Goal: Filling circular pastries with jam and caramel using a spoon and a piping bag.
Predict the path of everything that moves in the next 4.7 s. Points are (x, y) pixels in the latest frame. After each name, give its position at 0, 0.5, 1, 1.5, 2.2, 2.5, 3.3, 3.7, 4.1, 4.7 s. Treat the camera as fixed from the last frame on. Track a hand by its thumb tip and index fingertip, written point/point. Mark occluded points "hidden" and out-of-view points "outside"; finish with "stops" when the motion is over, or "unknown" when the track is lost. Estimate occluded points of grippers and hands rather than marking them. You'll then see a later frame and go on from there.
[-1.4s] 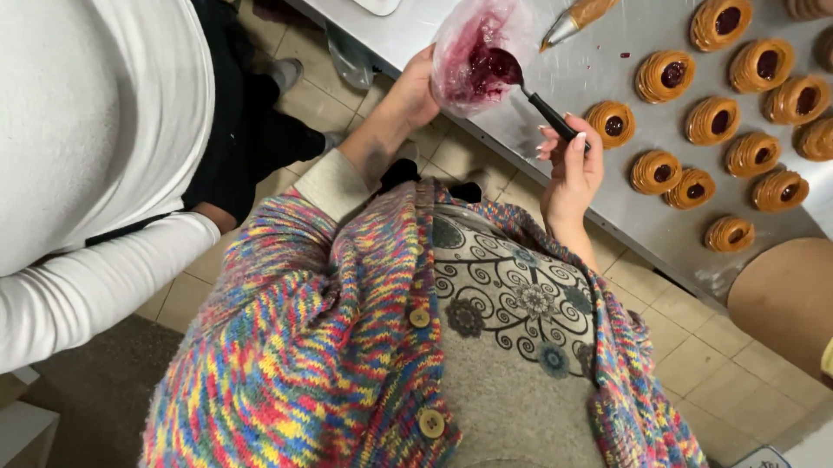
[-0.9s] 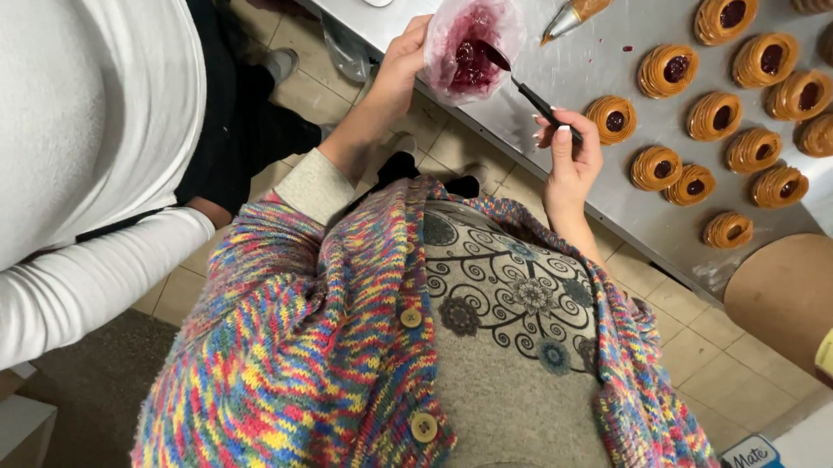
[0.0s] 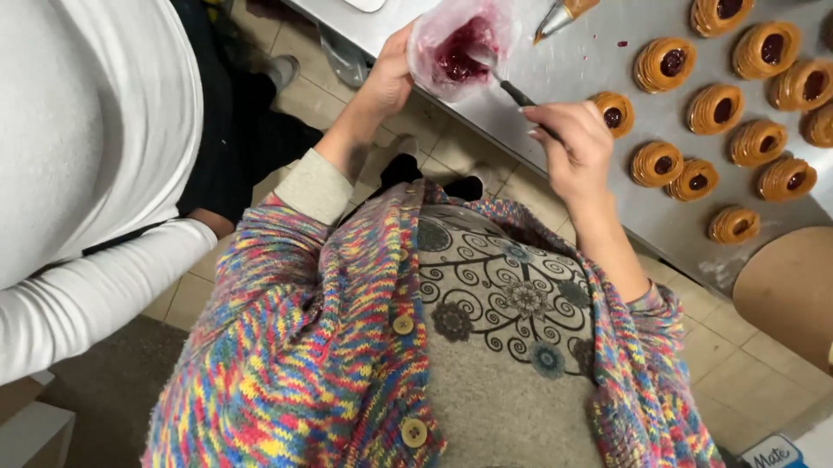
translucent plastic bag of red jam: (458, 49) (466, 49) (465, 54) (435, 45) (438, 54) (441, 57) (439, 64) (442, 60) (439, 52) (445, 63)
black-handled metal spoon: (509, 87) (491, 101) (481, 116) (500, 115) (511, 98) (515, 101) stops
left hand: (430, 49)/(449, 14) (437, 54)/(454, 11) (440, 59)/(456, 3) (416, 64)/(422, 46) (425, 72)/(430, 47) (430, 88)/(430, 67) (440, 77)/(440, 56) (440, 76)/(433, 53) (450, 72)/(448, 56) (456, 92)/(446, 66)
right hand: (531, 130)/(531, 117) (513, 139)/(509, 120) (502, 150)/(494, 132) (523, 154)/(515, 136) (534, 122)/(536, 108) (546, 126)/(544, 110) (553, 127)/(539, 115) (555, 129)/(538, 116) (555, 133)/(538, 118) (558, 135)/(540, 121)

